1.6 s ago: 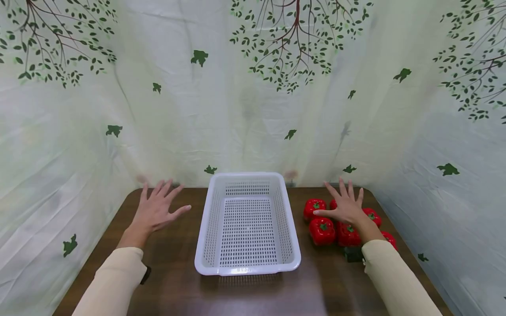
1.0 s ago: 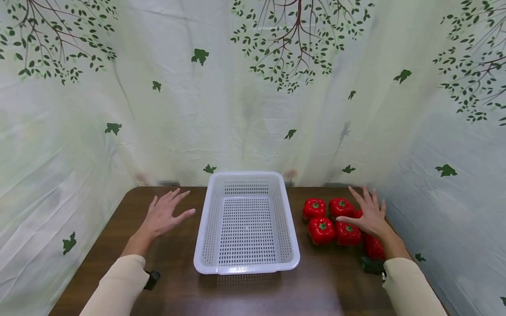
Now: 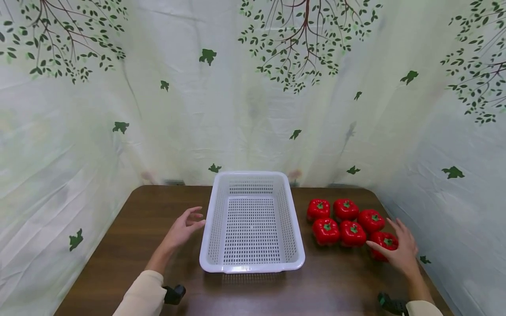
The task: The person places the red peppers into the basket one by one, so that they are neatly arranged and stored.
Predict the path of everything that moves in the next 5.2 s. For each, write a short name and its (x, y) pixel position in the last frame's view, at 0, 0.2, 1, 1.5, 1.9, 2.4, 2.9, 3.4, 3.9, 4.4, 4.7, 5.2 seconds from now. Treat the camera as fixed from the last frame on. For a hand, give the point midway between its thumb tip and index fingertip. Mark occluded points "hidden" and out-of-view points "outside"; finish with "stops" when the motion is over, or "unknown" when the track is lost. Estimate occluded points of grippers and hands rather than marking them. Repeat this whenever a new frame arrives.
red bell pepper: (383, 245) (383, 245) (384, 245) (385, 245) (385, 245) (386, 244) (390, 240) (386, 228) (373, 214) (355, 203) (343, 196) (322, 189)
left hand: (196, 215) (198, 221) (201, 225) stops
right hand: (373, 229) (374, 231) (378, 238) (381, 241) (381, 242) (383, 242) (387, 238) (381, 225) (368, 214) (351, 203) (340, 196) (318, 188)

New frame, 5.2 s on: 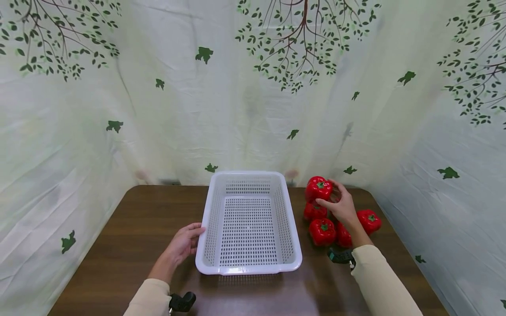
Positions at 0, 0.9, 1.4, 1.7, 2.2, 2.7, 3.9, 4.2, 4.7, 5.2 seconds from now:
red bell pepper: (319, 190) (287, 184) (269, 183) (259, 185) (244, 190) (236, 194) stops
right hand: (316, 188) (284, 181) (266, 180) (255, 182) (241, 186) (232, 190) (232, 191) (235, 193) (247, 199) (265, 202)

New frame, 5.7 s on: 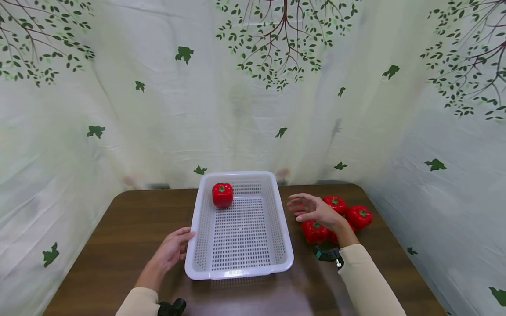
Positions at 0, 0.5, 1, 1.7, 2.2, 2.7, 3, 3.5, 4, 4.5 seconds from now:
red bell pepper: (334, 235) (334, 235) (334, 235) (334, 235) (341, 229) (343, 230) (346, 227) (346, 222) (339, 213) (324, 202)
right hand: (286, 207) (317, 210) (334, 217) (331, 223) (329, 227) (332, 227) (334, 224) (336, 218) (328, 210) (312, 200)

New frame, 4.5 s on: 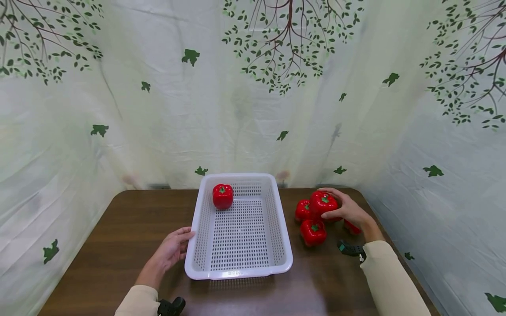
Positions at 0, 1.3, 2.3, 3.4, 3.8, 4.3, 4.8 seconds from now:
red bell pepper: (324, 205) (277, 190) (252, 192) (245, 194) stops
right hand: (312, 202) (268, 187) (242, 189) (236, 192) (234, 193) (233, 194) (236, 191)

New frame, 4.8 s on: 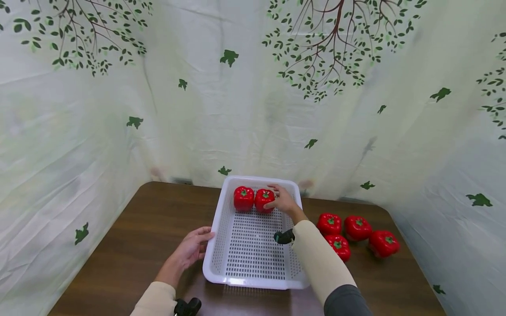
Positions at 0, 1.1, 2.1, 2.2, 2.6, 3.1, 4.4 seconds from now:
right hand: (259, 194) (281, 201) (327, 224) (330, 227) (332, 236) (332, 242) (331, 245)

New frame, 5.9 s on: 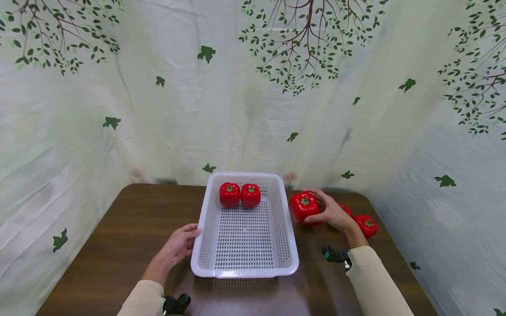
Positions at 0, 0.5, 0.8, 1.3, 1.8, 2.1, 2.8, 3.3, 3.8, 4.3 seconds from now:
red bell pepper: (304, 207) (283, 200) (274, 199) (260, 201) (247, 204) (242, 206) (230, 213) (226, 216) stops
right hand: (297, 204) (277, 197) (267, 194) (253, 197) (239, 199) (234, 201) (223, 208) (219, 211) (219, 211) (229, 211)

